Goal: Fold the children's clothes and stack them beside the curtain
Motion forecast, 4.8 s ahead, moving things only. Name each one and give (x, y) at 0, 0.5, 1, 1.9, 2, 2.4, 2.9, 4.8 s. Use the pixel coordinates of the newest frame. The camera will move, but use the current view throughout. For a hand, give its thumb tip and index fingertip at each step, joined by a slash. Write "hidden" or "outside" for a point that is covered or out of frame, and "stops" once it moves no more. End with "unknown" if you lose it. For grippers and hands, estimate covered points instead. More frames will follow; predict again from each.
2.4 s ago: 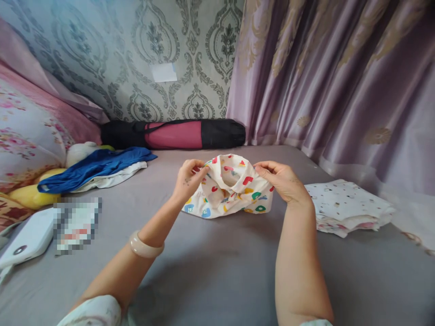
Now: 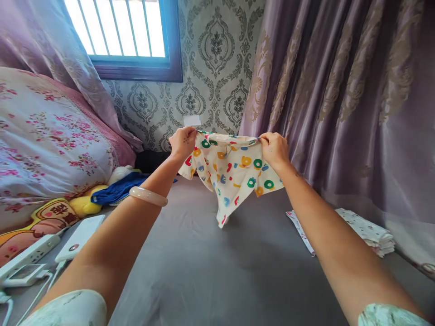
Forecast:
white child's shirt with colorful print: (230, 170) (231, 174) (217, 180) (222, 231) (221, 230) (219, 225) (218, 222) (218, 214)
left hand: (196, 133)/(197, 135) (182, 136)/(186, 134) (157, 121)/(158, 117) (201, 186)/(202, 188) (201, 187)/(202, 188) (200, 185)/(201, 186) (188, 187)/(183, 189) (184, 201)/(180, 204)
right hand: (261, 138)/(257, 141) (279, 139)/(272, 138) (274, 123)/(269, 126) (240, 188)/(238, 190) (239, 189)/(237, 190) (236, 186)/(234, 187) (248, 189)/(251, 193) (250, 199)/(249, 203)

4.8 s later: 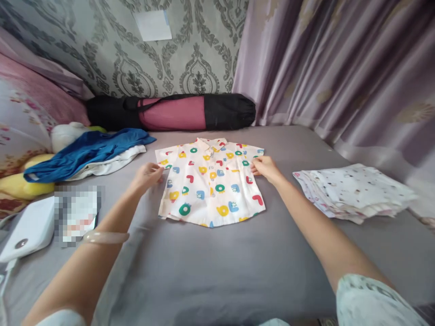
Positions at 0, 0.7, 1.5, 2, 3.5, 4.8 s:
left hand: (167, 169)/(163, 171) (162, 201)/(158, 205) (190, 193)/(193, 182) (190, 178)/(187, 168) (192, 195)/(182, 181) (254, 162)/(252, 161)
right hand: (252, 159)/(249, 164) (257, 195)/(259, 194) (209, 196)/(211, 182) (198, 206)/(200, 188) (204, 216)/(208, 195) (260, 193)/(261, 193)

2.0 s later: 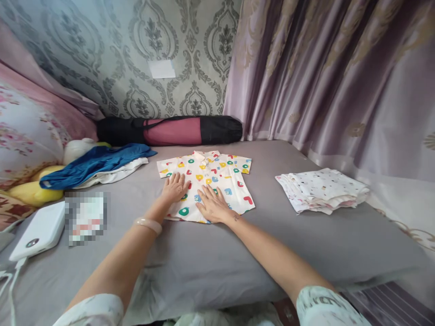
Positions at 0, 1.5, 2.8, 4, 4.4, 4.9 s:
left hand: (188, 183)/(185, 176) (190, 197)/(181, 186) (242, 168)/(241, 168) (220, 152)/(219, 152) (211, 161)/(205, 153) (227, 189)/(227, 188)
right hand: (196, 204)/(197, 191) (201, 211)/(204, 195) (248, 192)/(249, 193) (238, 196)/(234, 189) (225, 207)/(221, 202) (228, 176)/(223, 180)

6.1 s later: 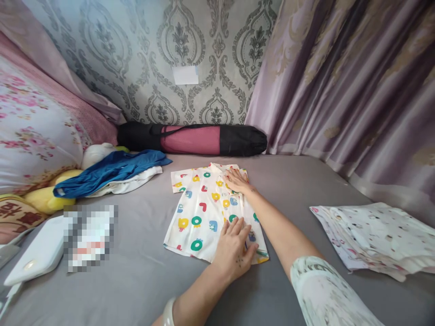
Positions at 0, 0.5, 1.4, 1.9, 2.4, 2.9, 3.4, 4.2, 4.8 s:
left hand: (256, 245)/(252, 226) (258, 251)/(245, 224) (234, 229)/(234, 218) (223, 227)/(229, 211) (223, 226)/(228, 215) (224, 230)/(229, 219) (222, 227)/(223, 221) (194, 216)/(195, 214) (189, 214)/(188, 210)

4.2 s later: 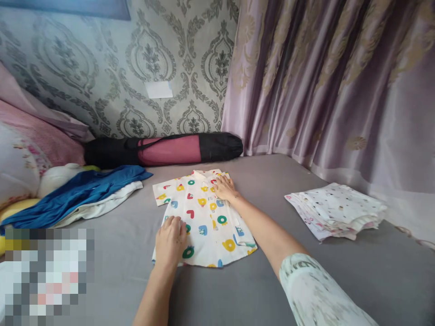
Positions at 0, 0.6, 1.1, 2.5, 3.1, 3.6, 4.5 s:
white child's shirt with colorful print: (203, 215) (202, 217) (201, 216) (205, 207) (207, 215) (213, 212) (213, 212)
left hand: (182, 223)/(183, 221) (176, 222)/(176, 218) (162, 226)/(163, 230) (164, 232)/(163, 234) (178, 230)/(181, 226) (192, 232)/(195, 232) (188, 241)/(189, 233)
right hand: (214, 183)/(216, 179) (209, 180)/(212, 174) (192, 183)/(195, 174) (156, 199)/(155, 195) (189, 182)/(187, 176) (205, 189)/(205, 181) (209, 189)/(209, 184)

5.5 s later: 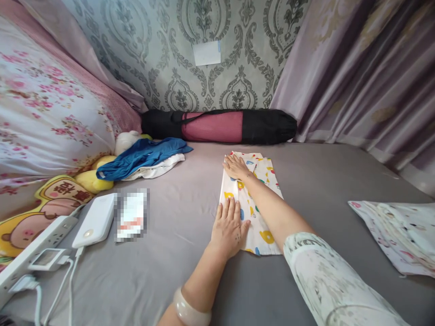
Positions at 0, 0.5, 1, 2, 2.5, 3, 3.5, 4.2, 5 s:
white child's shirt with colorful print: (250, 201) (249, 202) (250, 201) (251, 199) (250, 200) (253, 200) (256, 203) stops
left hand: (249, 221)/(240, 203) (245, 211)/(240, 200) (247, 216)/(241, 205) (247, 222)/(239, 204) (245, 216)/(238, 200) (253, 223)/(241, 202) (253, 234)/(244, 208) (224, 247)/(228, 240) (220, 233)/(235, 225)
right hand: (224, 164)/(225, 158) (224, 160)/(225, 154) (226, 158)/(228, 152) (247, 161)/(251, 157) (244, 183)/(242, 174) (270, 215)/(273, 198) (260, 236)/(257, 212) (302, 261)/(289, 245) (300, 246)/(278, 227)

